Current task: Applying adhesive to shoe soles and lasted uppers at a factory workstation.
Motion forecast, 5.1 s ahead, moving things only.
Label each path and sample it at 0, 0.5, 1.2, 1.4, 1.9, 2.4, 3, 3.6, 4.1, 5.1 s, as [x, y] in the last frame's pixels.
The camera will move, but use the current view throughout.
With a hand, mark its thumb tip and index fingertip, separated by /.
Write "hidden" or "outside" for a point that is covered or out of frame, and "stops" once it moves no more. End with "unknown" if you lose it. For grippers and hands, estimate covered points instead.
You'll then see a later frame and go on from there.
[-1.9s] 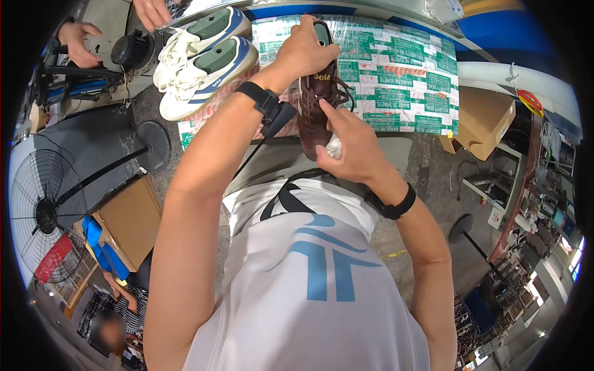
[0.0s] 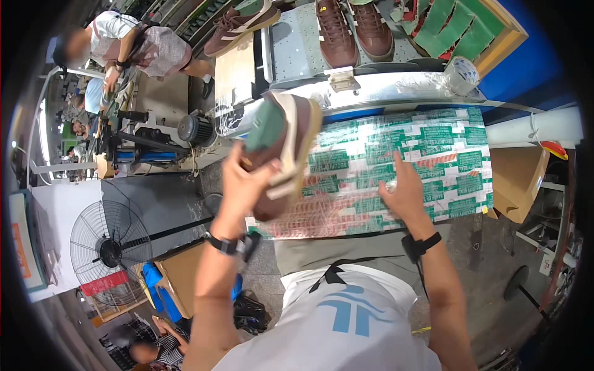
brown sneaker on green last: [281, 154] [248, 42] hidden hidden hidden hidden hidden hidden hidden hidden
brown sneaker on green last: [336, 33] [336, 33] [293, 23] [268, 57] [339, 190] [335, 198] [336, 205] [338, 202] [339, 202] [341, 193]
white-handled lace hook tool: [391, 185] [384, 193] [377, 193] [378, 191] [401, 186] [353, 236] [354, 227] [359, 227] [391, 271] [340, 237]
left hand: [278, 163]/[264, 147] [236, 37]/[225, 20] [282, 6]/[295, 12] [241, 61]/[254, 58] [341, 198]/[318, 178] [319, 170]/[317, 170] [337, 182]/[333, 135] [349, 166]/[324, 126] [350, 164]/[325, 123] [354, 163]/[327, 121]
right hand: [383, 183]/[395, 153] [377, 188]/[383, 171] [372, 190]/[378, 176] [372, 188]/[379, 171] [384, 192]/[403, 166] [341, 238]/[347, 198] [340, 239]/[342, 200] [346, 230]/[357, 190] [383, 273]/[382, 232] [330, 245]/[332, 206]

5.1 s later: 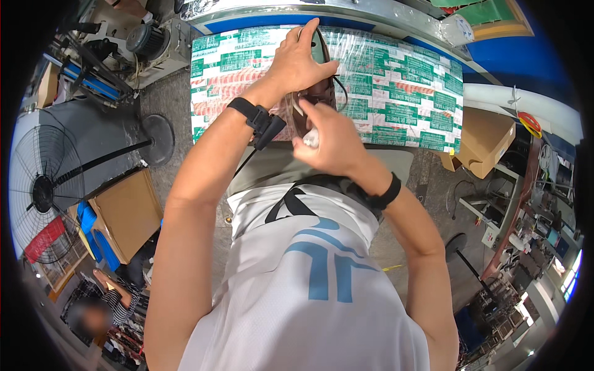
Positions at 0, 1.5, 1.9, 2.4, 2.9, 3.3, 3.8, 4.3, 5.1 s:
brown sneaker on green last: [316, 91] [250, 59] outside stops
brown sneaker on green last: outside outside outside outside outside [294, 97] [309, 99] [310, 88] [304, 105]
white-handled lace hook tool: [311, 137] [333, 110] [361, 102] [357, 108] [357, 107] [381, 96] [322, 144] [305, 142] [333, 146]
left hand: [334, 65]/[313, 20] [246, 58]/[235, 52] outside outside outside [309, 96]/[269, 64] [296, 77]/[286, 57] [312, 64]/[304, 55] [326, 57]/[296, 31]
right hand: [298, 146]/[306, 101] [320, 111]/[329, 83] [354, 98]/[366, 80] [352, 104]/[360, 90] [351, 103]/[361, 93] [366, 94]/[382, 75] [309, 147]/[317, 97] [287, 148]/[300, 105] [313, 148]/[331, 103]

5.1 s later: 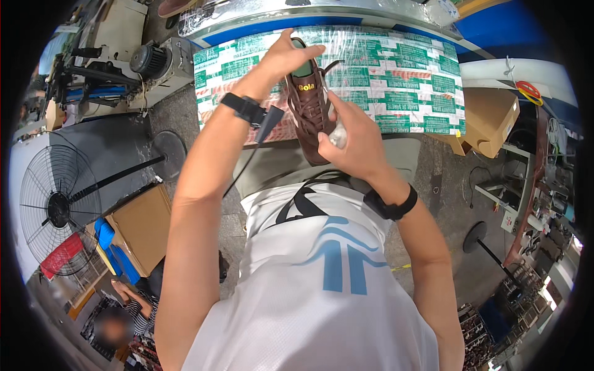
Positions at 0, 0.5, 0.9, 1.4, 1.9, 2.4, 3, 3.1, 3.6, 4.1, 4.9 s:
brown sneaker on green last: [309, 104] [315, 109] [315, 107] [309, 111] [307, 111] [309, 112] [309, 105] [306, 102] [227, 54] [210, 17] hidden
white-handled lace hook tool: [338, 135] [385, 190] [332, 148] [328, 147] [339, 158] [336, 191] [332, 135] [329, 133] [356, 119] [360, 113] [339, 99]
left hand: [323, 54]/[292, 34] [316, 50]/[297, 29] [319, 51]/[302, 34] [316, 51]/[308, 36] [315, 51]/[311, 40] [316, 56]/[313, 42] [319, 93]/[283, 74] [323, 115]/[286, 88] [232, 59]/[222, 34] [194, 29]/outside outside
right hand: [319, 139]/[331, 95] [371, 199]/[370, 149] [321, 151]/[318, 106] [309, 159]/[310, 123] [319, 171]/[316, 123] [324, 195]/[330, 140] [323, 134]/[331, 104] [319, 135]/[328, 106] [347, 119]/[355, 90] [352, 110]/[360, 86] [334, 95]/[346, 82]

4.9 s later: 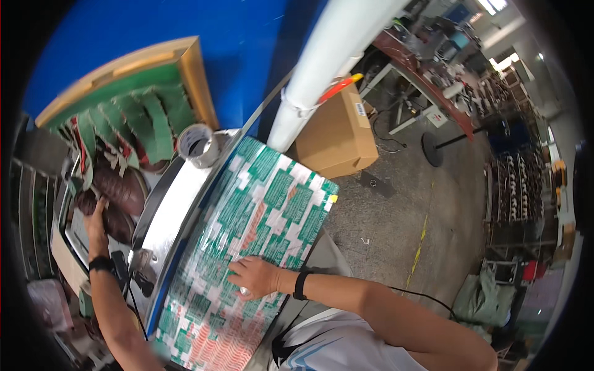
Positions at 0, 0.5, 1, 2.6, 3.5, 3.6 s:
brown sneaker on green last: [110, 218] [106, 287] [237, 305] [233, 331] [234, 339] [234, 337]
white-handled lace hook tool: [245, 289] [240, 278] hidden [252, 315] [244, 289] [242, 277]
left hand: [104, 196]/[101, 197] [108, 310]/[115, 293] [233, 314]/[213, 309] [228, 332]/[219, 329] [171, 342]/[164, 336] [155, 341]/[150, 335]
right hand: [240, 289]/[235, 274] [235, 284]/[229, 267] [266, 267]/[257, 262] [254, 328]/[230, 307] [229, 287]/[219, 276] [227, 271]/[218, 255]

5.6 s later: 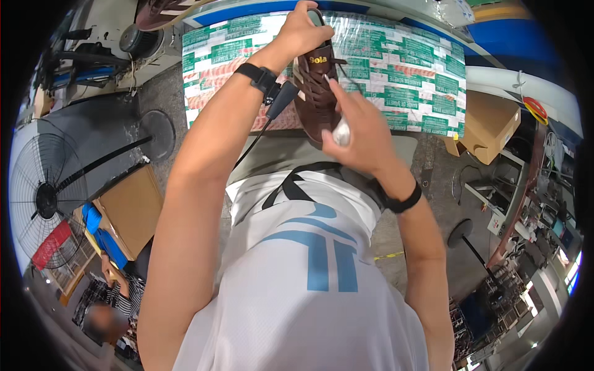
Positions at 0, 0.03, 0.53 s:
right hand: [328, 139]/[335, 88] [325, 129]/[332, 80] [321, 128]/[325, 77]

